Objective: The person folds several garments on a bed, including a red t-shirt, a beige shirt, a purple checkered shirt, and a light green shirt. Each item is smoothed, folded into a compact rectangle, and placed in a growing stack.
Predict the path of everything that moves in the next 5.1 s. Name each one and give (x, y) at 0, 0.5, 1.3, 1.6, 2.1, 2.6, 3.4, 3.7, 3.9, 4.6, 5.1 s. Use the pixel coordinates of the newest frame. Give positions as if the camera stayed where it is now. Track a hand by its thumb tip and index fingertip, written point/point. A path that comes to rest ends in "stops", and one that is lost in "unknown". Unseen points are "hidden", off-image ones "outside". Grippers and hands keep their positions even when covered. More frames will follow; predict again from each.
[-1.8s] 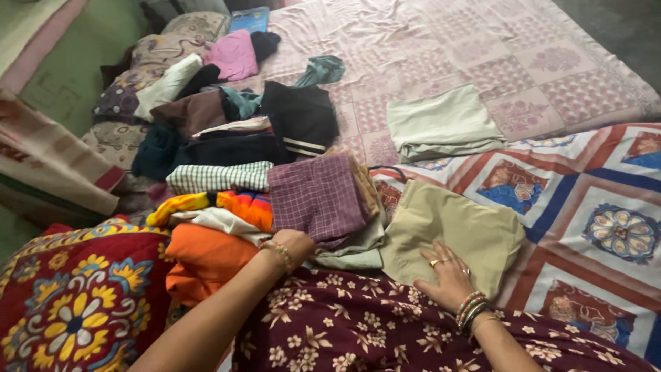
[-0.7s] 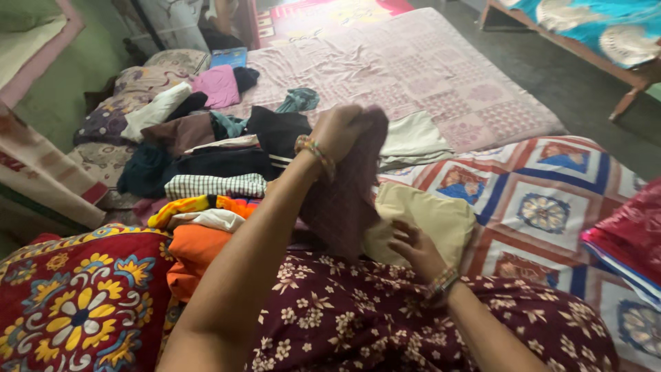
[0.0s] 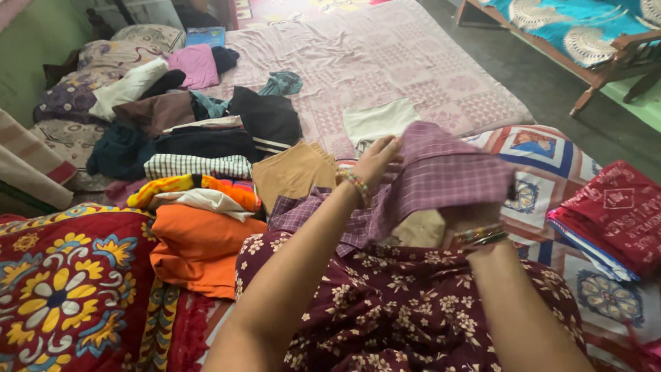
purple checkered shirt: (423, 181) (408, 195) (412, 250) (402, 256) (403, 258) (414, 243) (446, 209) (428, 207) (405, 233) (396, 224) (395, 219)
beige folded garment: (418, 227) (418, 227) (398, 192) (398, 192) (397, 197) (367, 172) (255, 180) stops
left hand: (395, 146)/(396, 142) (365, 213)/(370, 208) (370, 209)/(360, 195) (374, 217)/(351, 194) (383, 217)/(365, 208) (368, 189)/(363, 178) (397, 226)/(407, 191) (379, 188)/(379, 175) (344, 183)/(332, 172) (392, 273)/(409, 252) (376, 189)/(384, 189)
right hand: (474, 155)/(455, 147) (527, 146)/(492, 131) (447, 231)/(439, 233) (431, 233)/(424, 237) (435, 233)/(428, 237) (453, 221)/(443, 223) (490, 174)/(477, 177) (502, 142)/(491, 137) (434, 186)/(453, 160) (423, 256)/(425, 257) (403, 258)/(426, 215)

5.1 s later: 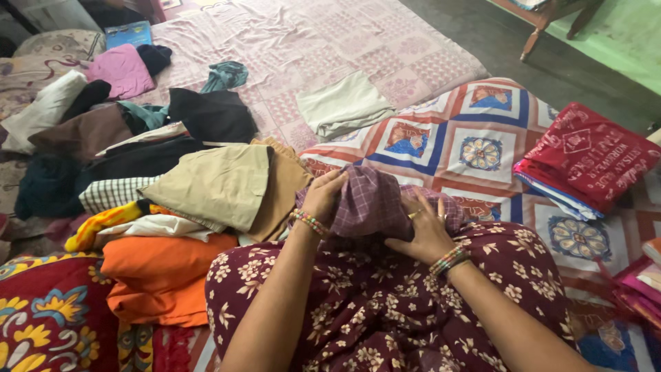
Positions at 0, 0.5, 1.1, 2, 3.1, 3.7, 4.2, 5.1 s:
purple checkered shirt: (370, 204) (368, 213) (361, 211) (387, 234) outside (376, 190) (376, 177) (386, 183)
left hand: (344, 175)/(353, 174) (344, 186)/(353, 182) (331, 170)/(330, 164) (382, 234)/(380, 203) unknown
right hand: (385, 243)/(401, 193) (374, 216)/(369, 187) (376, 199)/(370, 187) (400, 220)/(399, 226) (503, 8)/outside (446, 241)/(443, 229) (452, 217)/(448, 204) (437, 231)/(441, 215)

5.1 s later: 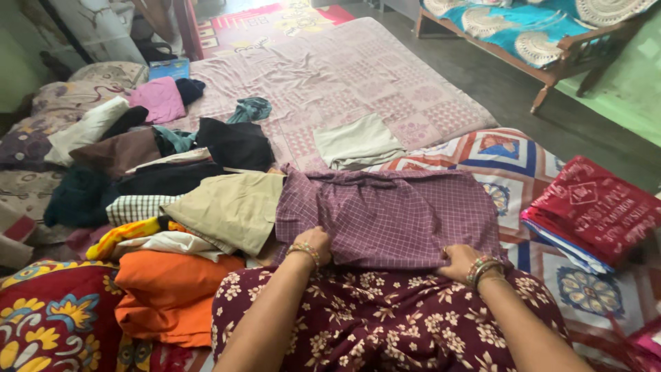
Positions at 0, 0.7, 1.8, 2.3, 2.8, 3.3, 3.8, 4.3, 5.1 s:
purple checkered shirt: (390, 219) (393, 219) (400, 250) (428, 215) (448, 86) (424, 219) (417, 217) (420, 218) (409, 227)
left hand: (324, 251)/(324, 245) (340, 236)/(344, 234) (367, 230)/(361, 226) (366, 151)/(376, 145) (351, 35)/(348, 24) (338, 253)/(336, 254) (332, 283)/(338, 272) (328, 276)/(331, 258) (330, 275)/(332, 270)
right hand: (438, 270)/(443, 255) (405, 270)/(402, 257) (469, 223)/(462, 214) (501, 148)/(498, 145) (555, 52)/(567, 44) (454, 264)/(447, 261) (450, 268)/(446, 261) (461, 260)/(458, 255) (457, 292)/(456, 287)

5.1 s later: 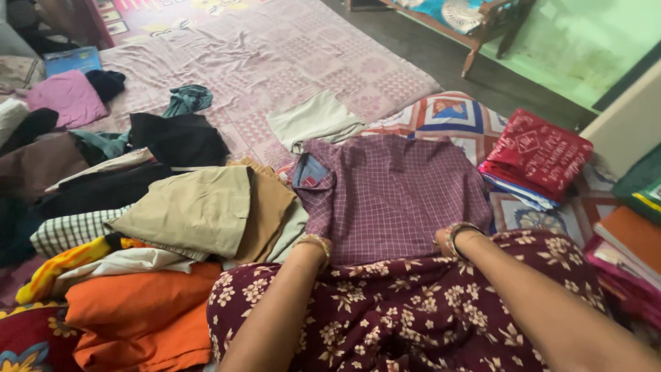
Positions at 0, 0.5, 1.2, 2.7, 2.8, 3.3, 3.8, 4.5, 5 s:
purple checkered shirt: (393, 198) (392, 199) (401, 191) (405, 190) (404, 189) stops
left hand: (322, 260)/(322, 255) (309, 228)/(315, 224) (370, 227)/(375, 218) (323, 179)/(319, 180) (315, 170)/(309, 172) (304, 186)/(306, 183) (312, 214)/(308, 210) (275, 210)/(270, 200) (319, 175)/(316, 173)
right hand: (446, 252)/(443, 248) (434, 241)/(432, 237) (414, 218)/(402, 208) (395, 248)/(392, 221) (395, 248)/(390, 219) (396, 245)/(389, 220) (395, 245)/(388, 220) (399, 241)/(388, 221) (393, 248)/(387, 220)

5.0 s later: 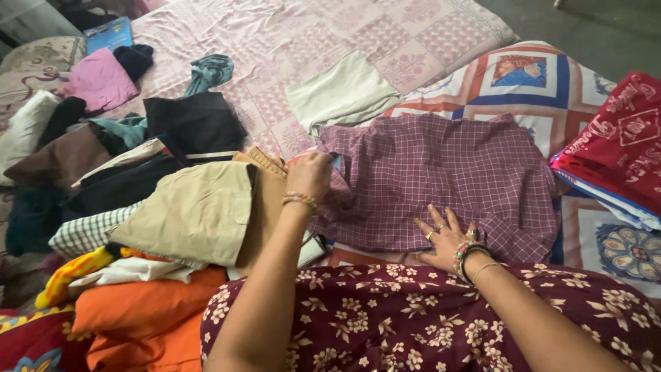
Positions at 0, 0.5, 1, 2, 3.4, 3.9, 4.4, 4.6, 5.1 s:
left hand: (327, 166)/(325, 163) (330, 188)/(318, 177) (329, 171)/(330, 169) (290, 207)/(284, 202) (337, 187)/(340, 175) (296, 200)/(296, 203) (327, 203)/(331, 200) (326, 217)/(318, 202) (306, 185)/(311, 186)
right hand: (421, 260)/(416, 221) (415, 262)/(412, 219) (390, 257)/(391, 223) (399, 234)/(403, 210) (396, 238)/(396, 207) (376, 257)/(363, 221) (368, 241)/(363, 228) stops

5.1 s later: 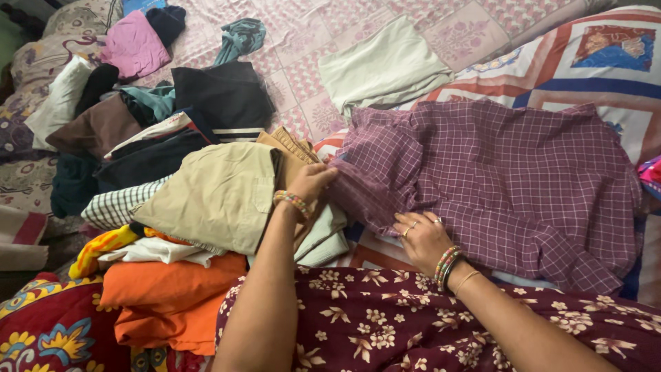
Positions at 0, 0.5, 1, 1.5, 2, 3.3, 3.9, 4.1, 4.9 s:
purple checkered shirt: (485, 186) (480, 190) (466, 189) (460, 185) (452, 179) (456, 180) (457, 180) (455, 183) (459, 194)
left hand: (336, 171)/(341, 172) (317, 192)/(310, 184) (322, 203)/(314, 171) (387, 227)/(394, 213) (464, 270)/(455, 245) (468, 273)/(463, 239) (460, 266)/(470, 235) (478, 278)/(471, 234) (450, 256)/(432, 216)
right hand: (402, 237)/(397, 226) (398, 244)/(393, 236) (382, 263)/(389, 232) (500, 265)/(506, 235) (593, 255)/(603, 237) (638, 255)/(643, 228) outside (648, 240)/(656, 217) (502, 262)/(513, 230)

